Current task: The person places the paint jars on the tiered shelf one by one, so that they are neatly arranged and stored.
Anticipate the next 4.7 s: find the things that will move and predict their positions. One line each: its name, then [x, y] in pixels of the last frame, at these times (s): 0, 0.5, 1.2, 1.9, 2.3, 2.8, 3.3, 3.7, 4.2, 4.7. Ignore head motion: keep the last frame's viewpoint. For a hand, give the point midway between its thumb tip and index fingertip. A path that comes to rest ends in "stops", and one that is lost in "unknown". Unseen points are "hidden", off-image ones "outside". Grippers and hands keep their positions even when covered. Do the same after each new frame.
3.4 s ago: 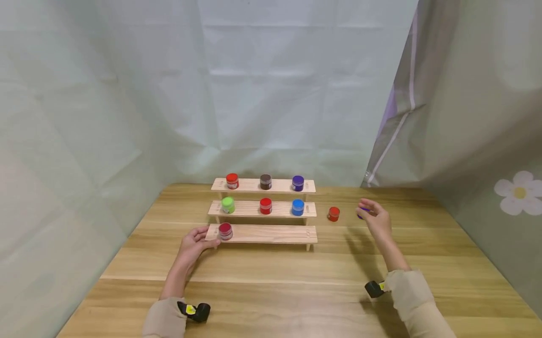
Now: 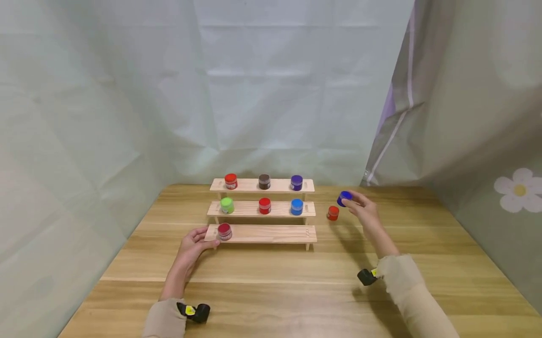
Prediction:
royal blue paint jar: [345, 198] [320, 200] [288, 213] [267, 229] stops
right hand: [337, 195] [312, 197] [279, 210] [255, 227] [254, 229] [254, 229] [262, 219] [274, 208] [291, 195] [320, 188]

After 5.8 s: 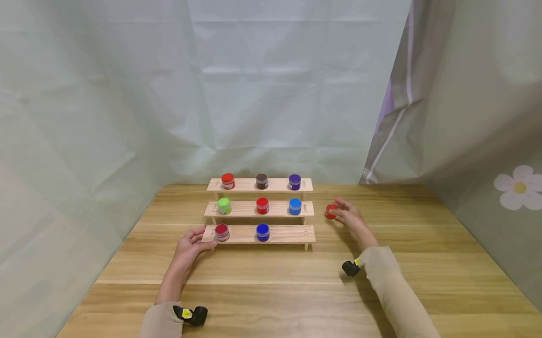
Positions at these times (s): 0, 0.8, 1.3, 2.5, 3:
orange-red paint jar: [331, 211] [330, 210] [331, 205] [305, 212] [297, 225]
right hand: [323, 205] [320, 208] [321, 202] [293, 209] [285, 224]

